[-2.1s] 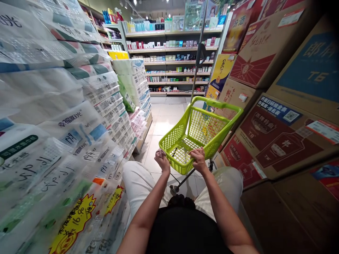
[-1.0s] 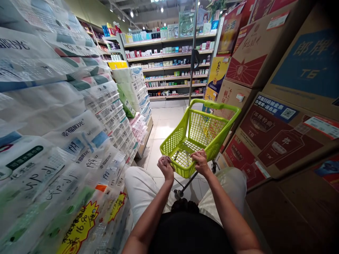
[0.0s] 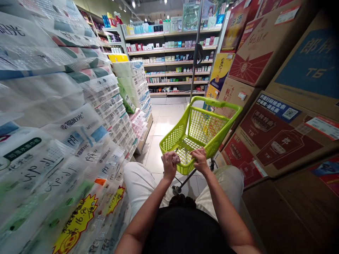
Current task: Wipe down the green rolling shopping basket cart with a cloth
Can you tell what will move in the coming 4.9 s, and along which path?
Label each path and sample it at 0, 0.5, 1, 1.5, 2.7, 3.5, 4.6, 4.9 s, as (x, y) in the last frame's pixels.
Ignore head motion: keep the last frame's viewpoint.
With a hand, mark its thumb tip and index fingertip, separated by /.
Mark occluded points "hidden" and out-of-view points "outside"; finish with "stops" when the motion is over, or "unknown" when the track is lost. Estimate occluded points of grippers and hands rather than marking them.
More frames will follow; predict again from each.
green shopping basket cart: (194, 137) (195, 135) (194, 137) (196, 136) (194, 139) (190, 139) (188, 138) (187, 137)
pinkish patterned cloth: (174, 159) (170, 155) (167, 159) (173, 169) hidden (160, 160) (167, 162) (167, 153)
left hand: (173, 159)/(174, 154) (171, 159)/(171, 154) (168, 159)/(165, 158) (174, 167)/(172, 169) unknown
right hand: (196, 161)/(192, 161) (192, 160)/(187, 159) (192, 161)/(187, 160) (192, 162)/(188, 160) (197, 163)/(192, 163) (179, 164)/(181, 167) (185, 164)/(187, 167) (188, 163)/(190, 167)

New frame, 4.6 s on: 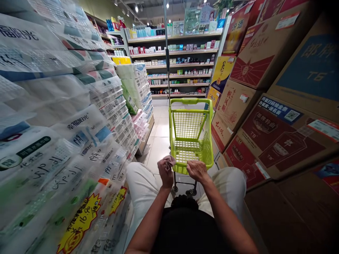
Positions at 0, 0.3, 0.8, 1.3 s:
pinkish patterned cloth: (169, 162) (169, 153) (169, 152) (170, 151)
left hand: (169, 163)/(167, 161) (170, 155)/(168, 153) unknown

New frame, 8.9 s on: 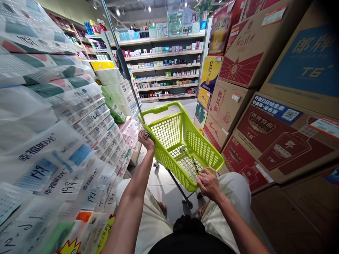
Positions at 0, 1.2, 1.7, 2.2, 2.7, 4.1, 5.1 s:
pinkish patterned cloth: (146, 135) (166, 143) (181, 155) (197, 166) (207, 173) (192, 174) hidden
left hand: (146, 133)/(144, 128) (161, 145)/(169, 142) (176, 156)/(182, 153) (193, 171)/(200, 167) (207, 180)/(213, 175) (189, 177)/(192, 169) unknown
right hand: (197, 177)/(199, 184) (207, 168)/(198, 169) (213, 167)/(202, 169) (219, 168)/(207, 166) (229, 167)/(215, 160) (221, 168)/(207, 164) (200, 168)/(196, 172)

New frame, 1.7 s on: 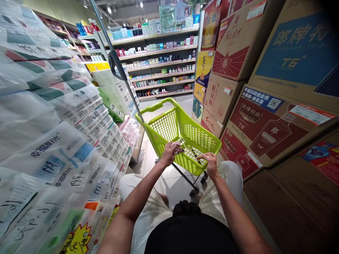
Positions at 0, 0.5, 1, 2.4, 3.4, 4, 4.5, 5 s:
pinkish patterned cloth: (177, 147) (191, 156) (200, 162) (187, 164) hidden (156, 142) (152, 135) (159, 137)
left hand: (172, 149)/(177, 146) (188, 161)/(194, 157) (200, 168)/(206, 164) (185, 167)/(187, 159) unknown
right hand: (206, 156)/(196, 159) (211, 156)/(201, 156) (220, 155)/(208, 150) (212, 156)/(201, 154) (194, 158)/(191, 162) (190, 159)/(189, 164) (191, 159)/(190, 164) (194, 158)/(194, 164)

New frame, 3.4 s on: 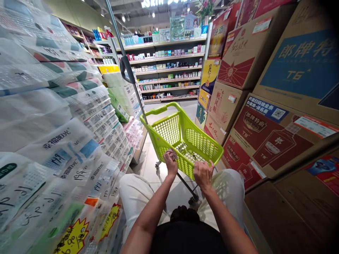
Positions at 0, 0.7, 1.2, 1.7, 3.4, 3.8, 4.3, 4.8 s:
pinkish patterned cloth: hidden (159, 144) (155, 137) (161, 140) (168, 160) (153, 150) (167, 150) (159, 150)
right hand: (195, 163)/(192, 167) (191, 163)/(190, 168) (192, 163)/(191, 169) (195, 163)/(195, 169) (200, 157)/(200, 163) (182, 157)/(186, 160) (183, 157)/(187, 160) (186, 156)/(191, 159)

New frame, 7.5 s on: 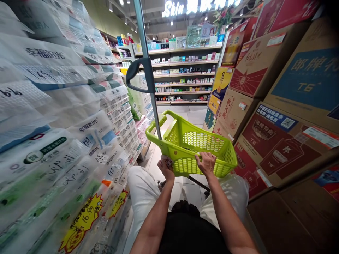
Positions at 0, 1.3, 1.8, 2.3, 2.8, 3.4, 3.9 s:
pinkish patterned cloth: (167, 163) (164, 152) (164, 155) (165, 160) (166, 160) (160, 158) (162, 158)
left hand: (168, 165)/(165, 158) (166, 157)/(164, 151) (165, 163)/(163, 154) (166, 164)/(164, 157) (166, 164)/(165, 156) (162, 160)/(158, 154) (165, 163)/(162, 155)
right hand: (196, 155)/(199, 158) (195, 157)/(198, 158) (182, 154)/(184, 148) (181, 155)/(181, 150) stops

